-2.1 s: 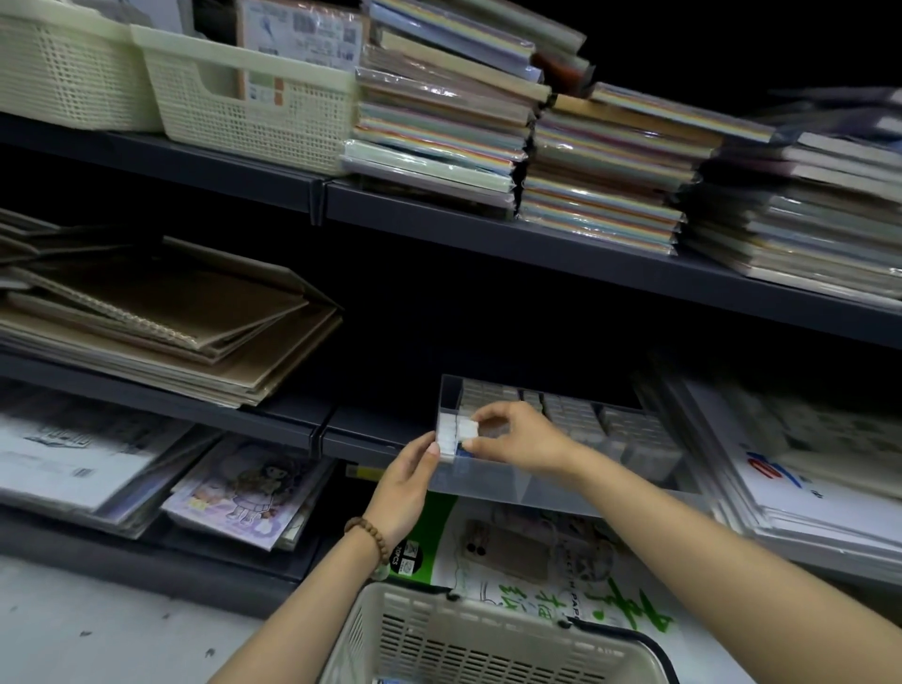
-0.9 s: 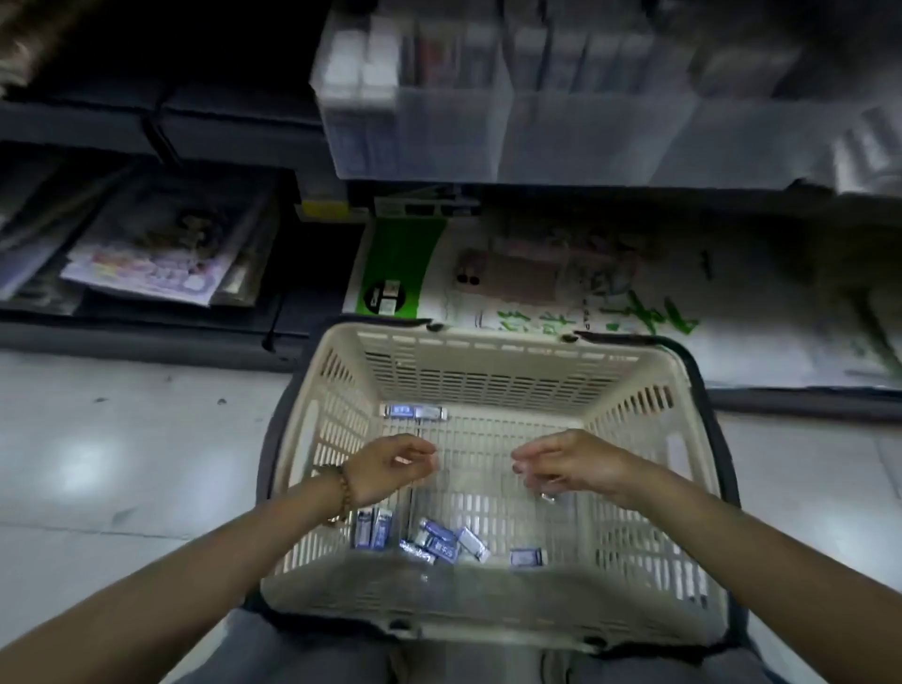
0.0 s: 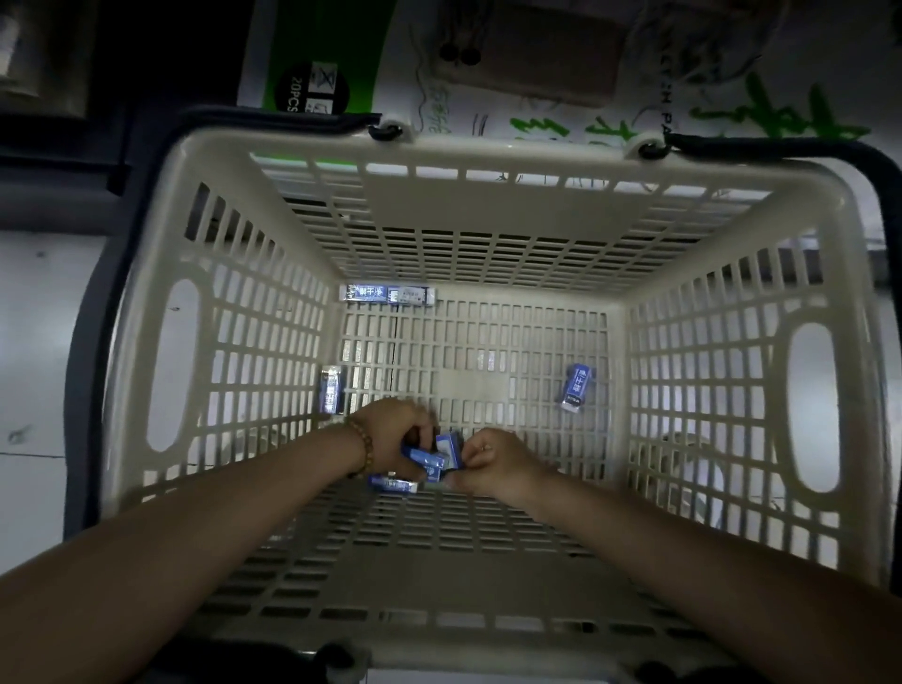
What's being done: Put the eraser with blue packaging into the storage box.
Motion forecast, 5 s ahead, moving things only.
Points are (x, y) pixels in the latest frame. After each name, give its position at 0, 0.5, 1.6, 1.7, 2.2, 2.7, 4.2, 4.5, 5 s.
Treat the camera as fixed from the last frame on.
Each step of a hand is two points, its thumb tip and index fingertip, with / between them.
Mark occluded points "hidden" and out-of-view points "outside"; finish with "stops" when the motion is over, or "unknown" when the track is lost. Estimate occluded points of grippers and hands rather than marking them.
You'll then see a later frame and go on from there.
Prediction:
blue-sleeved eraser: (427, 458) (413, 283) (438, 331) (439, 330) (442, 277) hidden hidden hidden hidden
blue-sleeved eraser: (450, 450) (516, 272) (445, 331) (447, 330) (454, 276) hidden hidden hidden hidden
blue-sleeved eraser: (575, 386) (575, 386) (576, 388) (559, 376) (538, 259) outside hidden hidden hidden
left hand: (425, 471)/(429, 445) (424, 285)/(390, 289) (461, 290)/(475, 316) (460, 290)/(475, 311) (446, 210)/(482, 252) unknown
right hand: (449, 483)/(463, 469) (534, 284)/(539, 267) (558, 415)/(577, 377) (550, 395)/(564, 376) (560, 222)/(547, 228) unknown

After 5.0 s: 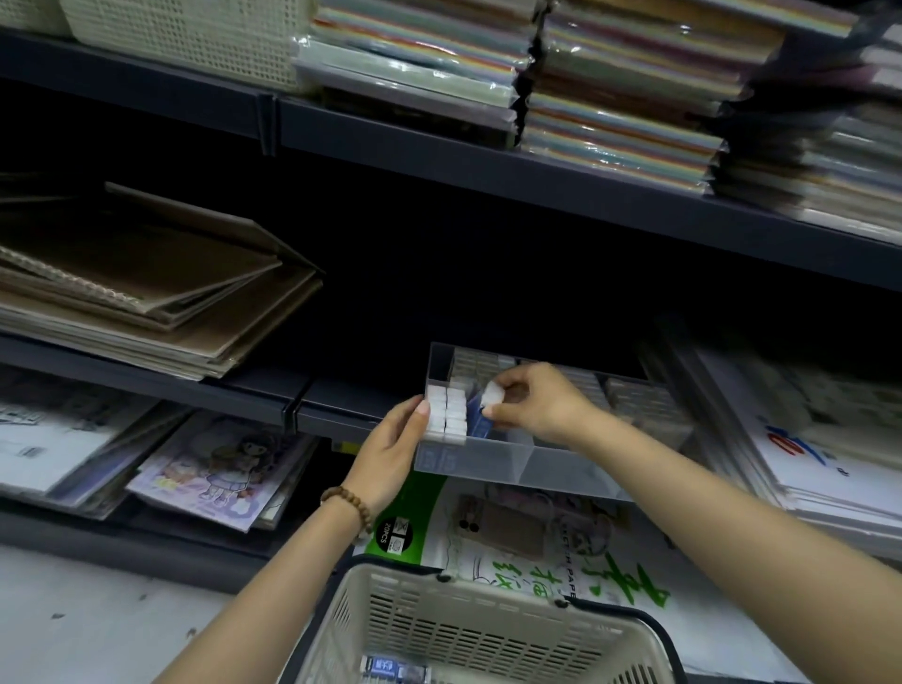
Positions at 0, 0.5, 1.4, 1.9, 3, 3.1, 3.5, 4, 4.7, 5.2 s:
blue-sleeved eraser: outside outside outside outside (443, 675) (451, 683) (373, 653) (382, 661) (503, 618) (536, 497)
blue-sleeved eraser: outside outside outside outside outside outside (378, 652) (385, 660) (506, 619) (540, 499)
blue-sleeved eraser: outside outside outside outside outside outside outside outside (507, 622) (541, 500)
left hand: (426, 407)/(428, 392) (425, 404)/(426, 389) outside/(441, 669) outside (442, 658)/(456, 668) (452, 662)/(467, 681) (386, 650)/(388, 651) (394, 651)/(394, 661) (499, 604)/(521, 601) (542, 521)/(542, 485)
right hand: (485, 409)/(495, 381) (472, 409)/(479, 407) outside/(513, 680) outside outside/(481, 675) outside/(466, 677) outside outside (519, 609)/(512, 586) (553, 506)/(534, 477)

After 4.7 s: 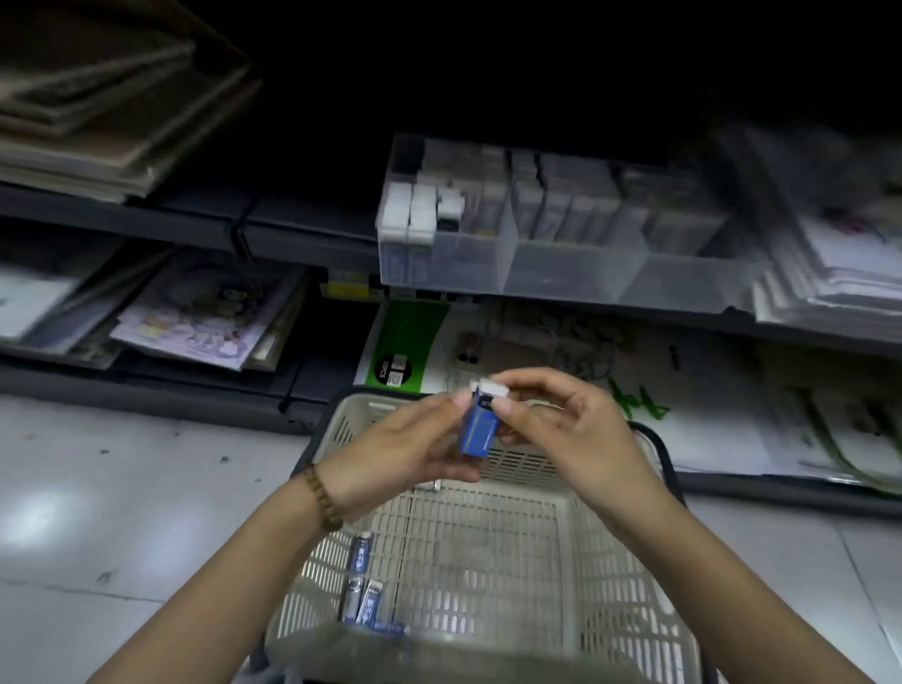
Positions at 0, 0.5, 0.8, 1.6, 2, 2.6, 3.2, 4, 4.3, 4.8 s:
blue-sleeved eraser: (478, 419) (516, 253) (499, 119) (435, 183) (439, 211) (435, 199) hidden hidden hidden hidden
blue-sleeved eraser: (481, 419) (523, 246) (502, 111) (433, 178) (438, 214) (433, 204) hidden hidden hidden hidden
blue-sleeved eraser: (482, 422) (508, 277) (498, 165) (447, 211) (449, 240) (447, 235) hidden hidden hidden hidden
blue-sleeved eraser: (361, 553) (361, 553) (361, 553) (361, 553) (361, 553) (361, 553) (361, 553) (358, 477) (299, 471) (292, 470)
left hand: (471, 404)/(500, 405) (508, 301)/(512, 265) (418, 156)/(404, 117) (402, 219)/(395, 200) (401, 218)/(392, 199) (392, 241)/(387, 221) (327, 497)/(314, 461) (350, 475)/(343, 459) (314, 456)/(316, 481) (304, 453)/(318, 458)
right hand: (494, 409)/(487, 387) (519, 278)/(501, 253) (508, 153)/(504, 151) (436, 199)/(451, 202) (440, 224)/(462, 227) (450, 201)/(461, 203) (377, 564)/(380, 528) (362, 459)/(351, 462) (360, 518)/(353, 524) (365, 601)/(367, 591)

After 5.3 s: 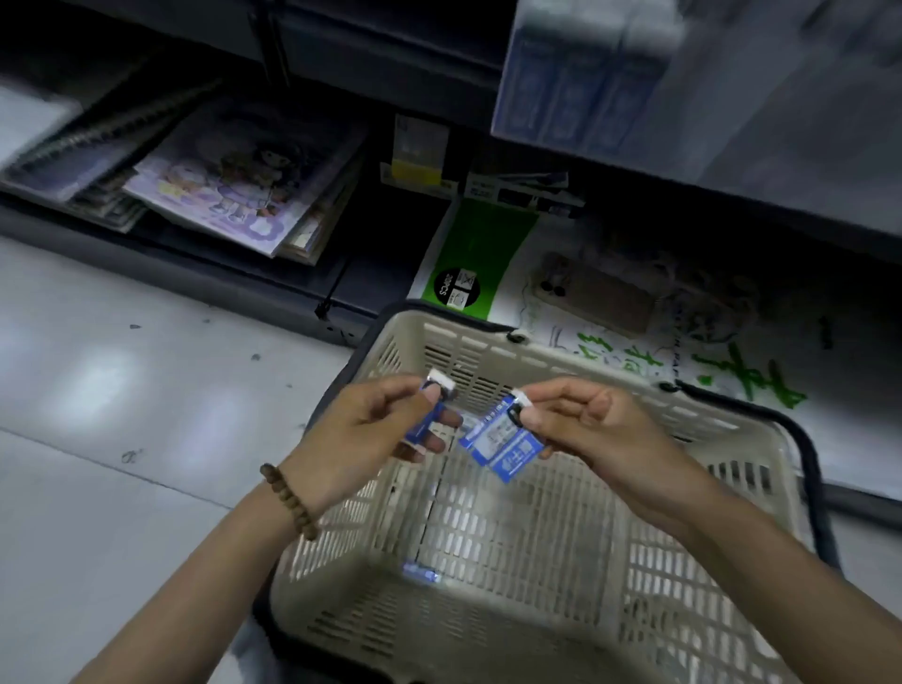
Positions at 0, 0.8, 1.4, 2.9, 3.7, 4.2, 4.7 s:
blue-sleeved eraser: (428, 406) outside (831, 351) (655, 52) (673, 33) (671, 13) (671, 13)
pair of blue-sleeved erasers: (505, 437) hidden outside (660, 47) (680, 31) stops

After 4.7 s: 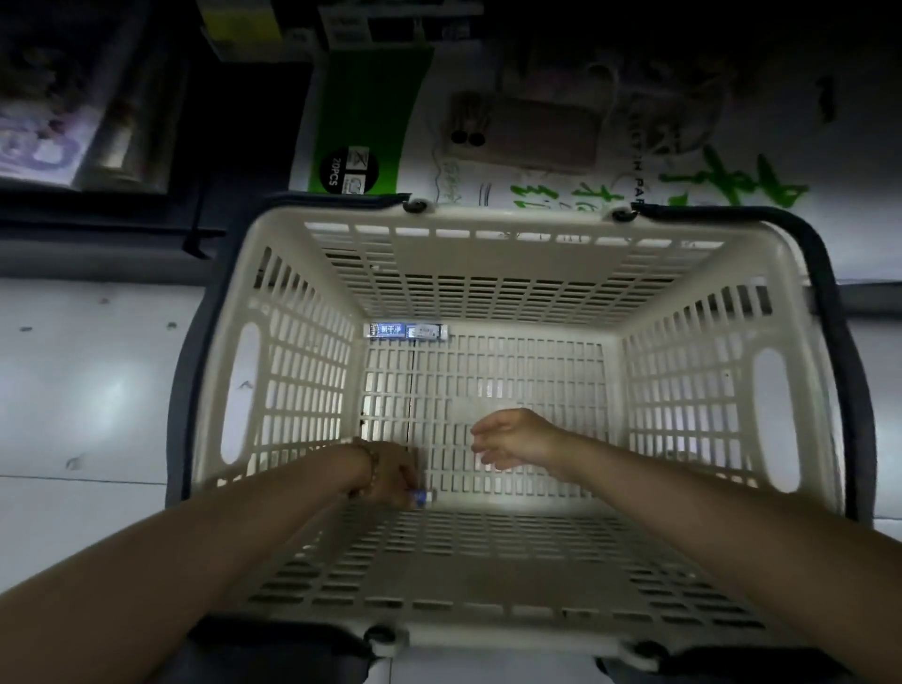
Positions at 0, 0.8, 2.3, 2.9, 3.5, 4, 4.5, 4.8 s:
blue-sleeved eraser: (419, 496) (301, 304) (232, 283) hidden hidden hidden hidden hidden
blue-sleeved eraser: (427, 331) (425, 352) (272, 283) (555, 78) hidden hidden hidden hidden
blue-sleeved eraser: (386, 330) (386, 330) (419, 338) (604, 61) hidden hidden hidden hidden
left hand: (403, 491)/(403, 482) (320, 295)/(338, 288) (271, 271)/(293, 242) (589, 48)/outside unknown
right hand: (473, 441)/(470, 435) (429, 357)/(432, 343) (418, 358)/(435, 344) (659, 119)/(651, 89) unknown

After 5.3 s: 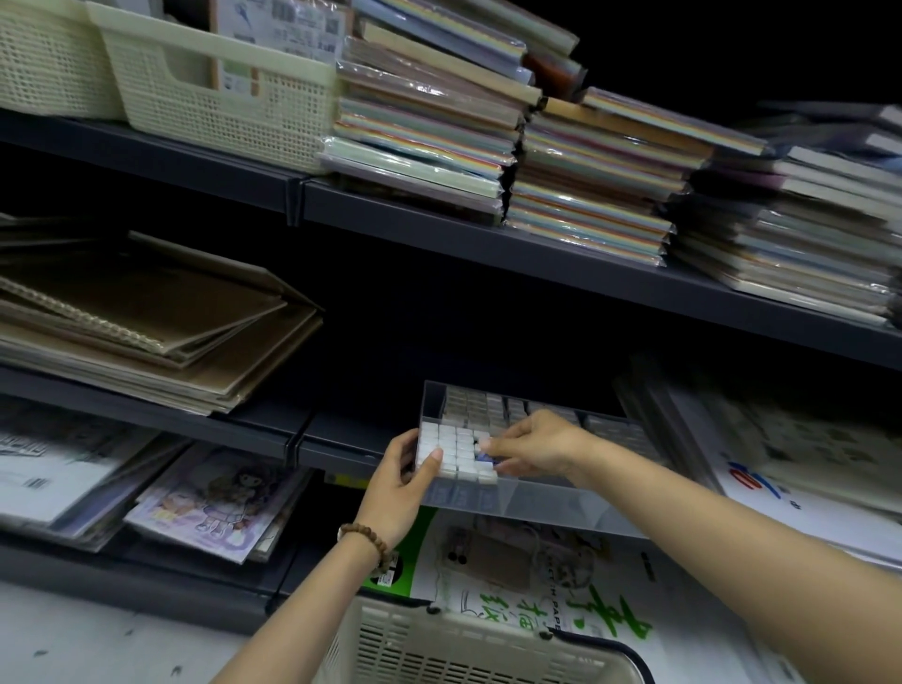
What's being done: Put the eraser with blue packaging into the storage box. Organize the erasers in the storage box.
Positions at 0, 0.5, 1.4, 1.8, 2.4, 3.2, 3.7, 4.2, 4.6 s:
clear plastic storage box: (543, 463) (543, 463) (543, 463) (543, 463) (540, 460) (510, 456) (509, 450) (475, 442) (487, 449)
left hand: (439, 450)/(424, 422) (439, 452)/(422, 426) (437, 456)/(420, 431) (436, 457)/(423, 431) (449, 400)/(434, 382) (507, 526)/(468, 482) (471, 402)/(423, 370) (426, 403)/(346, 366) (428, 435)/(357, 416)
right hand: (475, 445)/(490, 450) (479, 430)/(494, 433) (482, 448)/(490, 456) (466, 448)/(489, 458) (497, 537)/(542, 491) (581, 491)/(600, 469) (554, 507)/(636, 487) (582, 494)/(605, 442) (629, 458)/(638, 433)

